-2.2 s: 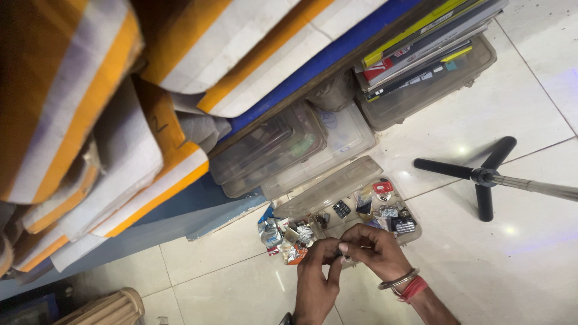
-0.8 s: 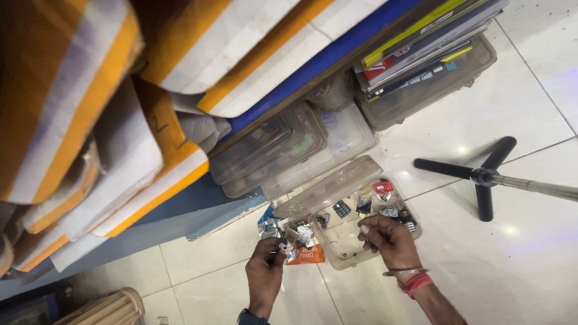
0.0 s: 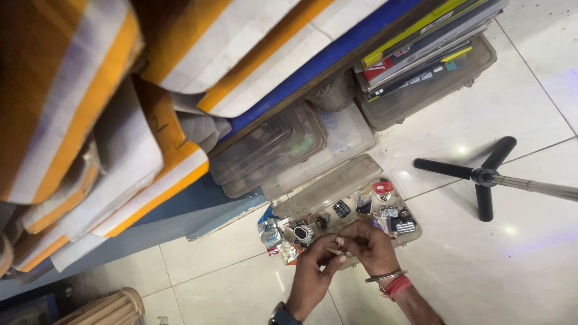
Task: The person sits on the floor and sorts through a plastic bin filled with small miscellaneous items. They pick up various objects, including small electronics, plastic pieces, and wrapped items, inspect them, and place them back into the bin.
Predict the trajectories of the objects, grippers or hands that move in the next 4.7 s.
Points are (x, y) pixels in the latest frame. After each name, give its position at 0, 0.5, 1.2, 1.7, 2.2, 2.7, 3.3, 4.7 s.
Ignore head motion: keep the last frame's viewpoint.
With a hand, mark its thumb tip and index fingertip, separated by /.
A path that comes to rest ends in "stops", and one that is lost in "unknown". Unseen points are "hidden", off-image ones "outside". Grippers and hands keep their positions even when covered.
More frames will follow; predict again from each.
small clear plastic parts bag: (388, 212) (388, 212) (360, 229) (342, 240) (333, 251) (335, 243) stops
left hand: (344, 256)/(339, 237) (320, 254)/(320, 248) (332, 254)/(322, 235) (338, 248)/(338, 234) (331, 253)/(332, 243) (329, 249)/(332, 235) (335, 247)/(337, 244) (337, 249)/(338, 239)
right hand: (340, 242)/(341, 238) (354, 241)/(349, 233) (392, 217)/(387, 203) (354, 242)/(349, 234) (352, 250)/(343, 238) (354, 245)/(345, 240) (348, 249)/(344, 241) (350, 250)/(341, 233)

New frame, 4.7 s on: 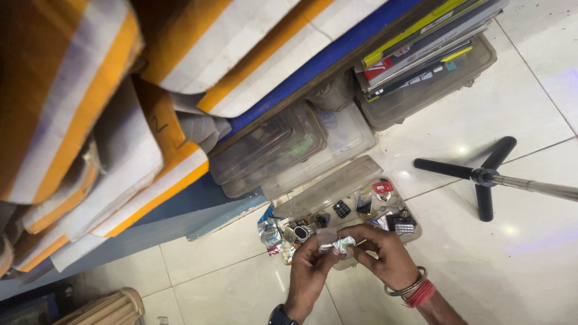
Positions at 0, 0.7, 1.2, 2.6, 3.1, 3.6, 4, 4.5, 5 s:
small clear plastic parts bag: (335, 243) (333, 244) (337, 250) (340, 255) (291, 252) hidden hidden hidden hidden
small dark display module: (364, 206) (364, 206) (364, 206) (364, 206) (364, 206) (364, 206) (364, 206) (359, 221) (354, 237)
left hand: (337, 249)/(338, 239) (334, 243)/(340, 238) (341, 251)/(342, 248) (350, 258)/(346, 251) (305, 246)/(302, 241) (328, 252)/(310, 233) (338, 256)/(322, 237) (335, 254)/(321, 234) (345, 243)/(339, 230)
right hand: (350, 250)/(342, 233) (351, 252)/(345, 240) (347, 255)/(347, 229) (353, 255)/(349, 246) (368, 234)/(362, 223) (378, 231)/(375, 212) (363, 223)/(370, 200) (376, 216)/(373, 200) (373, 241)/(365, 232)

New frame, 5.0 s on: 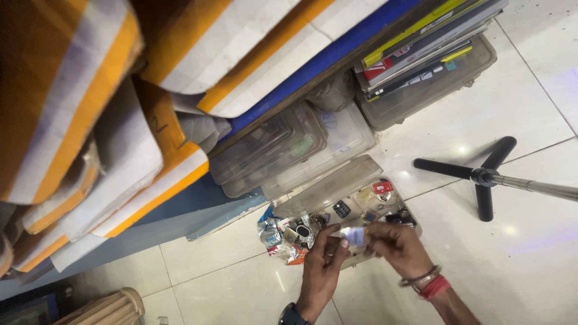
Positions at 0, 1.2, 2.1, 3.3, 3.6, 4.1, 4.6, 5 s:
small dark display module: (354, 237) hidden (286, 237) stops
phone keypad with silver keys: hidden hidden hidden (340, 250) (340, 246) (335, 247) (331, 259) (335, 260)
red SIM card holder: (382, 188) (382, 188) (382, 188) (382, 188) (382, 194) (383, 205) (383, 217) (368, 230)
left hand: (345, 243)/(339, 229) (286, 245)/(285, 228) (352, 248)/(344, 228) (342, 261)/(338, 238) (343, 257)/(338, 235) (341, 252)/(332, 239) (345, 262)/(340, 251) (336, 246)/(343, 246)
right hand: (372, 241)/(365, 232) (396, 229)/(391, 214) (382, 236)/(383, 225) (385, 221)/(381, 195) (383, 213)/(377, 187) (388, 218)/(382, 203) (386, 223)/(388, 207) (375, 233)/(373, 221)

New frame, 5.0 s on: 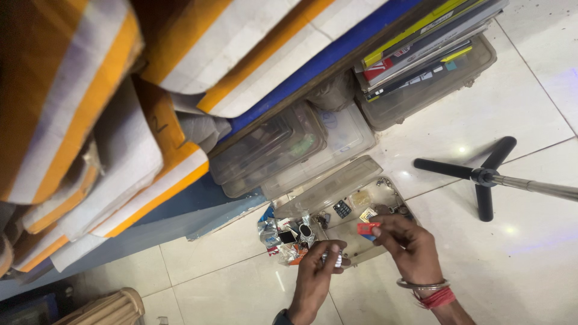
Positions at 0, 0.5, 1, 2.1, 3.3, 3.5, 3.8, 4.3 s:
phone keypad with silver keys: (335, 260) (325, 252) (310, 254) hidden hidden hidden hidden hidden
red SIM card holder: (368, 229) (340, 244) (325, 247) (323, 252) (319, 258) (319, 259) (324, 263) hidden
black phone keypad: (342, 209) (342, 209) (342, 209) (342, 209) (347, 217) (349, 230) (335, 246) (332, 256)
left hand: (335, 246)/(343, 246) (344, 248)/(344, 249) (327, 251)/(326, 248) (331, 253)/(335, 243) (310, 246)/(317, 241) (315, 242)/(323, 239) (327, 248)/(333, 242) (332, 256)/(334, 253)
right hand: (375, 232)/(372, 220) (356, 242)/(349, 233) (385, 221)/(375, 199) (386, 225)/(383, 214) (360, 222)/(357, 218) (363, 232)/(358, 230) (359, 259)/(347, 245) (364, 239)/(358, 227)

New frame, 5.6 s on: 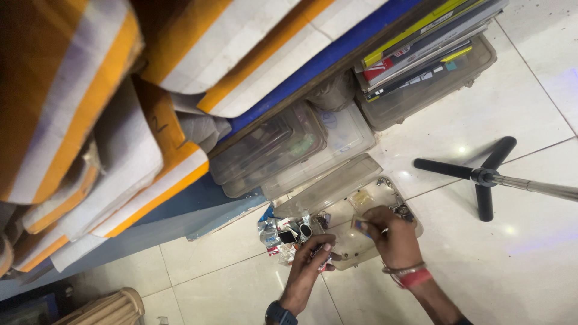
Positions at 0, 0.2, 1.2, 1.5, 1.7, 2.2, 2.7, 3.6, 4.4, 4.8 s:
yellow card with QR code: (359, 224) (335, 253) (326, 250) (324, 249) (325, 254) hidden hidden hidden hidden hidden
blue SIM card holder: (372, 228) (372, 228) (341, 245) (339, 251) (340, 256) (335, 253) (298, 240) (310, 232) stops
small yellowish translucent packet: (361, 199) (361, 199) (361, 199) (361, 199) (361, 199) (361, 199) (363, 199) (349, 242) (343, 257) (337, 253)
left hand: (328, 247)/(335, 241) (335, 248)/(339, 242) (335, 246)/(338, 241) (335, 253)/(337, 245) (337, 258)/(339, 250) (340, 258)/(337, 251) (296, 243)/(296, 240) (345, 244)/(347, 235) (335, 257)/(336, 250) (342, 255)/(340, 248)
right hand: (364, 229)/(362, 222) (351, 241)/(349, 230) (354, 243)/(351, 239) (348, 251)/(348, 246) (339, 261)/(343, 255) (346, 257)/(342, 251) (365, 208)/(374, 194) (358, 243)/(358, 236) (355, 260)/(349, 250) (351, 257)/(348, 253)

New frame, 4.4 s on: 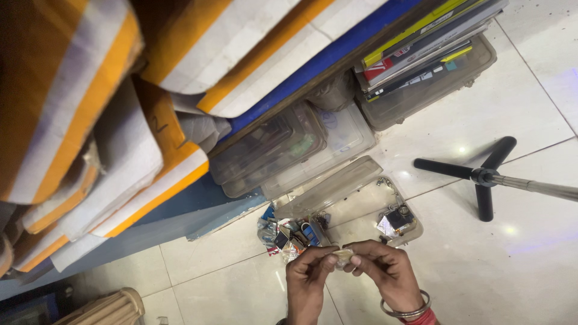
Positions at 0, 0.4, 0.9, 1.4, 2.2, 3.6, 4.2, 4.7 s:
small yellowish translucent packet: (343, 257) (337, 254) (329, 251) (333, 255) (329, 256) hidden hidden hidden
small LCD screen with silver back: (396, 219) (396, 219) (378, 217) (363, 215) (363, 215) (353, 241) (341, 240) (350, 248)
small metal ring: (404, 210) (404, 210) (404, 210) (385, 219) (356, 234) hidden hidden hidden
left hand: (335, 257)/(336, 251) (341, 255)/(340, 248) (333, 255)/(329, 242) (337, 257)/(334, 248) (339, 260)/(337, 244) (334, 243)/(342, 239) (334, 246)/(336, 243) (329, 245)/(336, 233)
right hand: (355, 260)/(349, 250) (351, 257)/(348, 254) (360, 250)/(365, 218) (375, 238)/(387, 213) (366, 240)/(362, 224) (364, 250)/(365, 240) (372, 244)/(367, 226) (359, 249)/(358, 236)

